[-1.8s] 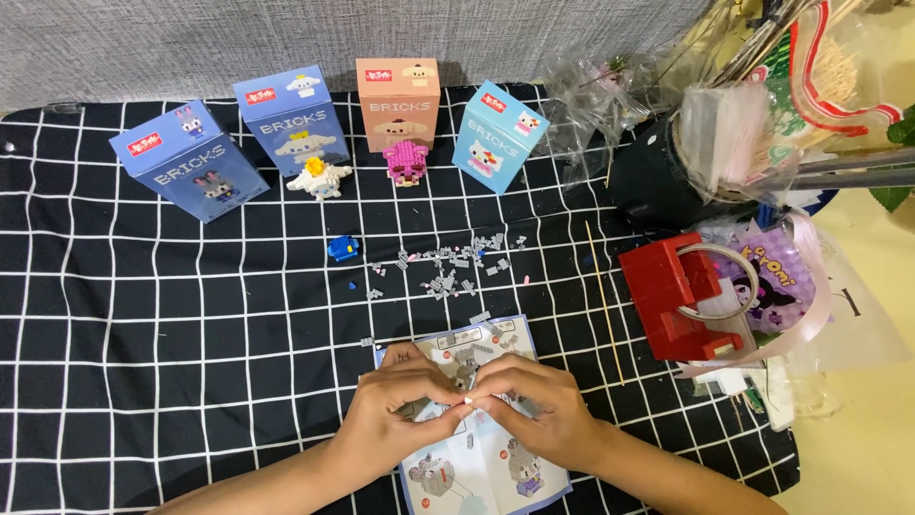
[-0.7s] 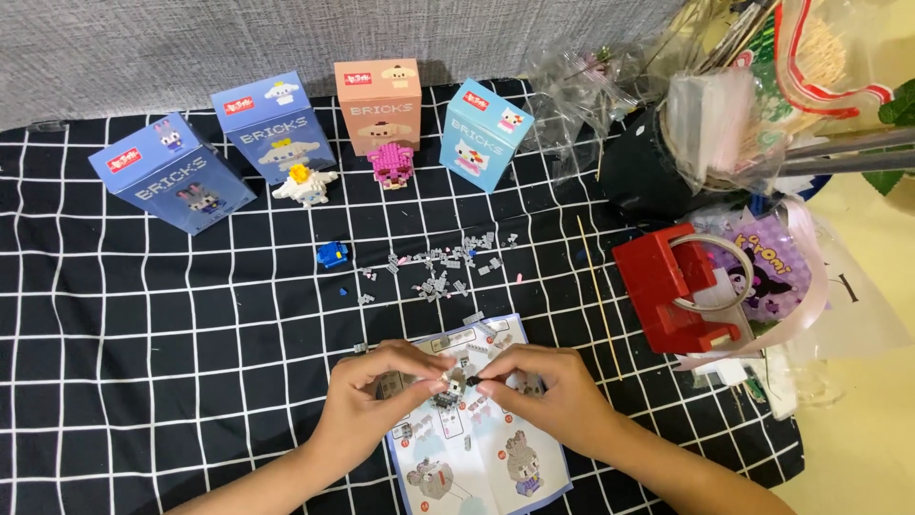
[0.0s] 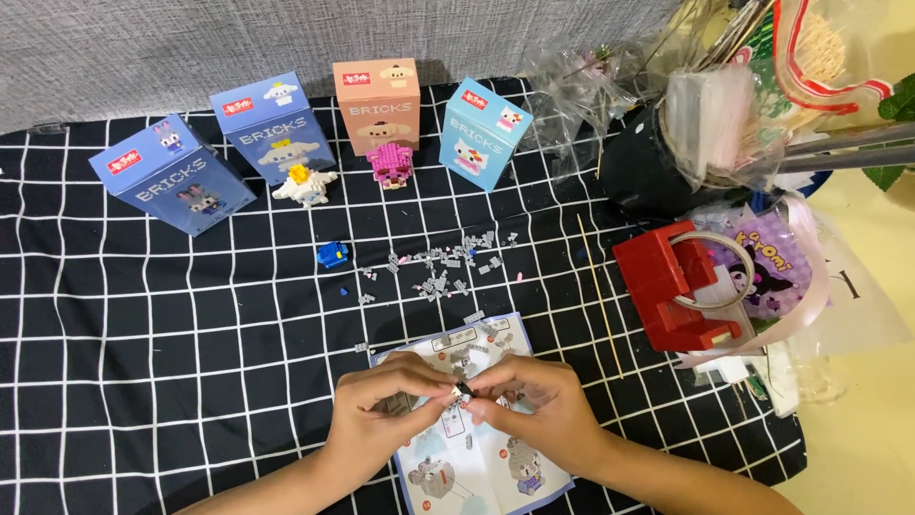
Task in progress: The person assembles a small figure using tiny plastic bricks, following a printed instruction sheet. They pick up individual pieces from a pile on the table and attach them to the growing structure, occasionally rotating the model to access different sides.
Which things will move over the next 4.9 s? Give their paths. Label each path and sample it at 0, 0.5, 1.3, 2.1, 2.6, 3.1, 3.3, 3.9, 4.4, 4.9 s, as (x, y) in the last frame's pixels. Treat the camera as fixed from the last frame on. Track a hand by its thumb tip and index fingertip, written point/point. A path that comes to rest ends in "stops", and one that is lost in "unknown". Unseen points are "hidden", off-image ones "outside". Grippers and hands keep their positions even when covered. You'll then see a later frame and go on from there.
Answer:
long black brick piece: (463, 389) (466, 398) (463, 399) (464, 407) (471, 402) (471, 404) (470, 401) (467, 405) (463, 418) (463, 422)
left hand: (454, 403)/(451, 397) (439, 423)/(449, 409) (448, 414)/(446, 407) (447, 431)/(453, 421) (445, 448)/(464, 419) (453, 425)/(461, 415) (452, 423)/(460, 411) (463, 431)/(450, 429) (452, 440)/(458, 437) (450, 443)/(460, 437)
right hand: (472, 410)/(468, 388) (470, 419)/(464, 399) (464, 422)/(463, 404) (458, 424)/(465, 415) (471, 417)/(469, 404) (469, 419)/(467, 407) (470, 416)/(468, 406) (467, 428)/(461, 405) (468, 431)/(459, 416) (466, 432)/(459, 428)

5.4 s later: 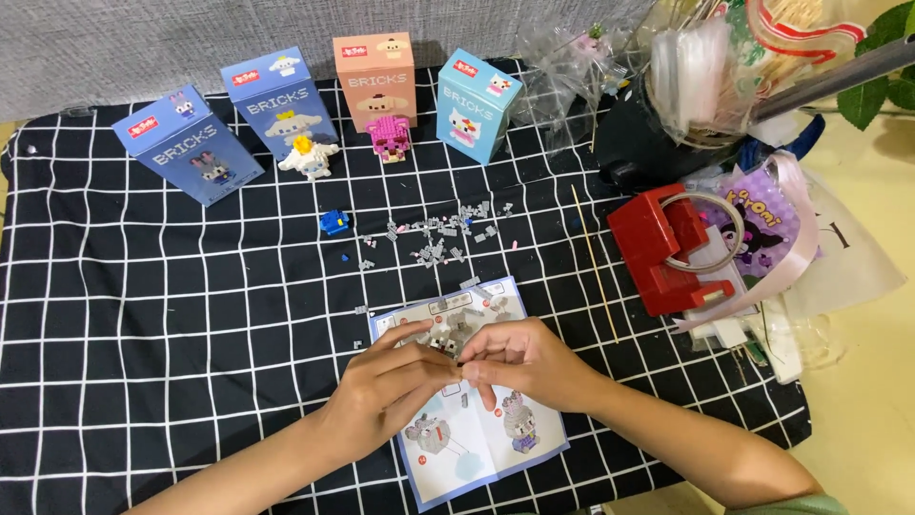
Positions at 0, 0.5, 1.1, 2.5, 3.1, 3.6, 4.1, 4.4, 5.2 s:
long black brick piece: (460, 363) hidden hidden hidden (470, 410) (453, 344) (455, 338) (463, 325) (468, 329)
tiny white brick piece: hidden (462, 373) (467, 378) (458, 389) (459, 394) (438, 332) (437, 330) (435, 321) (486, 325)
left hand: (449, 386)/(460, 376) (464, 398)/(468, 371) (470, 396)/(468, 369) (458, 408)/(456, 393) (462, 408)/(464, 399) (438, 346)/(444, 332) (444, 333)/(445, 317) (433, 328)/(443, 318) (452, 378)/(427, 315)
right hand: (463, 373)/(458, 375) (466, 379)/(468, 385) (468, 384)/(467, 393) (467, 398)/(463, 384) (474, 391)/(474, 379) (480, 352)/(464, 323) (475, 347)/(463, 342) (478, 337)/(472, 333) (490, 341)/(482, 326)

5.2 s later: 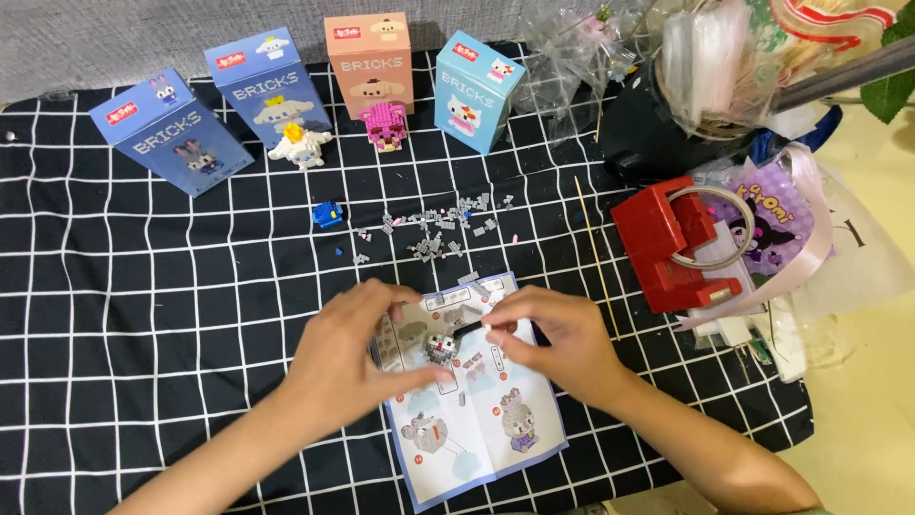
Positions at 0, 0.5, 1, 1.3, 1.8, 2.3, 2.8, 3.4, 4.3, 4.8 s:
tiny white brick piece: (486, 325) (475, 332) (470, 347) (471, 347) (472, 344) (469, 349) (469, 349) (465, 355) hidden hidden
left hand: (450, 380)/(425, 314) (452, 377)/(456, 333) (462, 384)/(465, 332) (461, 386)/(466, 333) (460, 383)/(463, 330) (459, 383)/(466, 334) (462, 379)/(473, 328) (456, 367)/(472, 329) (452, 364)/(471, 321) (443, 358)/(450, 332)
right hand: (490, 341)/(482, 326) (478, 339)/(466, 320) (474, 348)/(467, 344) (473, 350)/(468, 344) (476, 351)/(467, 338) (474, 357)/(467, 343) (472, 357)/(470, 349) (469, 361)/(467, 358) (458, 362)/(460, 351) (463, 368)/(456, 343)

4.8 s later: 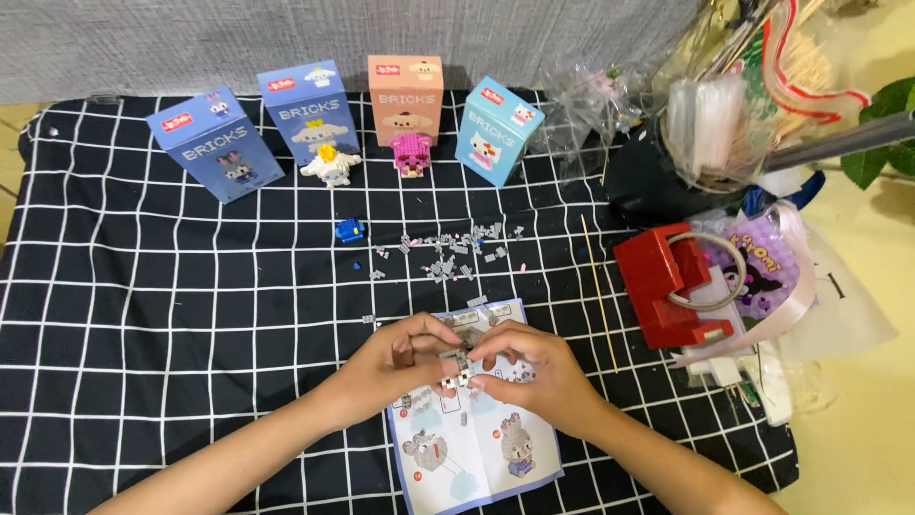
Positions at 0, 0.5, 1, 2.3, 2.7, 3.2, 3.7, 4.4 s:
gray brick rabbit head: (455, 370) (446, 333) (427, 383) (428, 359) stops
long black brick piece: (476, 349) (476, 349) (471, 355) (529, 296) hidden hidden hidden hidden
small flat gray brick: (463, 419) (463, 419) (463, 419) (463, 419) (463, 419) (464, 411) (471, 375) hidden
left hand: (455, 371)/(462, 348) (440, 359)/(443, 323) (426, 406)/(430, 370) (407, 419)/(390, 384) (415, 426)/(415, 409) (414, 425)/(412, 411) (404, 412)/(376, 393) (403, 384)/(403, 360)
right hand: (472, 384)/(467, 359) (489, 352)/(480, 329) (481, 361)/(476, 356) (528, 309)/(519, 294) (515, 326)/(518, 323) (470, 413)/(461, 403) (471, 394)/(469, 387) (486, 357)/(479, 354)

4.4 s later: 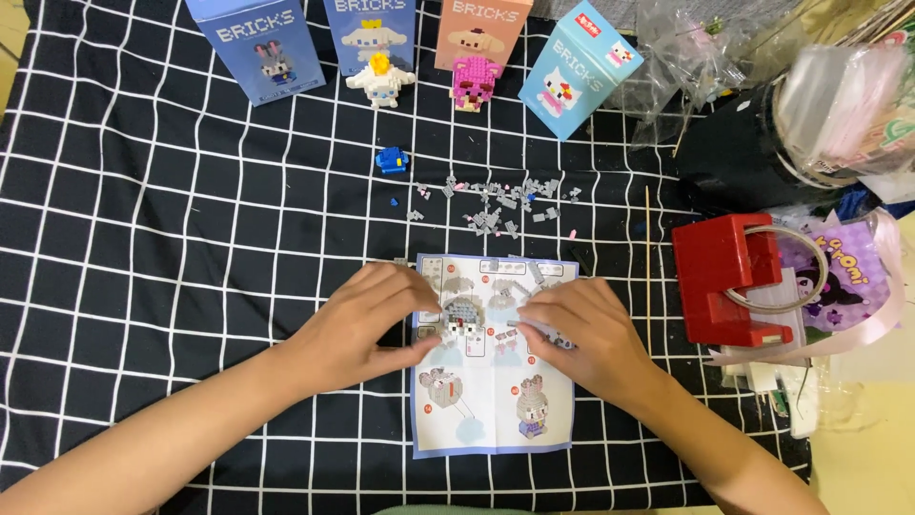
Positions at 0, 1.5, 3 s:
gray brick rabbit head: (462, 316) (411, 256) (426, 281)
left hand: (437, 337)/(442, 312) (406, 275)/(403, 233) (424, 306)/(419, 263)
right hand: (526, 322)/(521, 318) (546, 296)/(534, 282) (535, 311)/(524, 289)

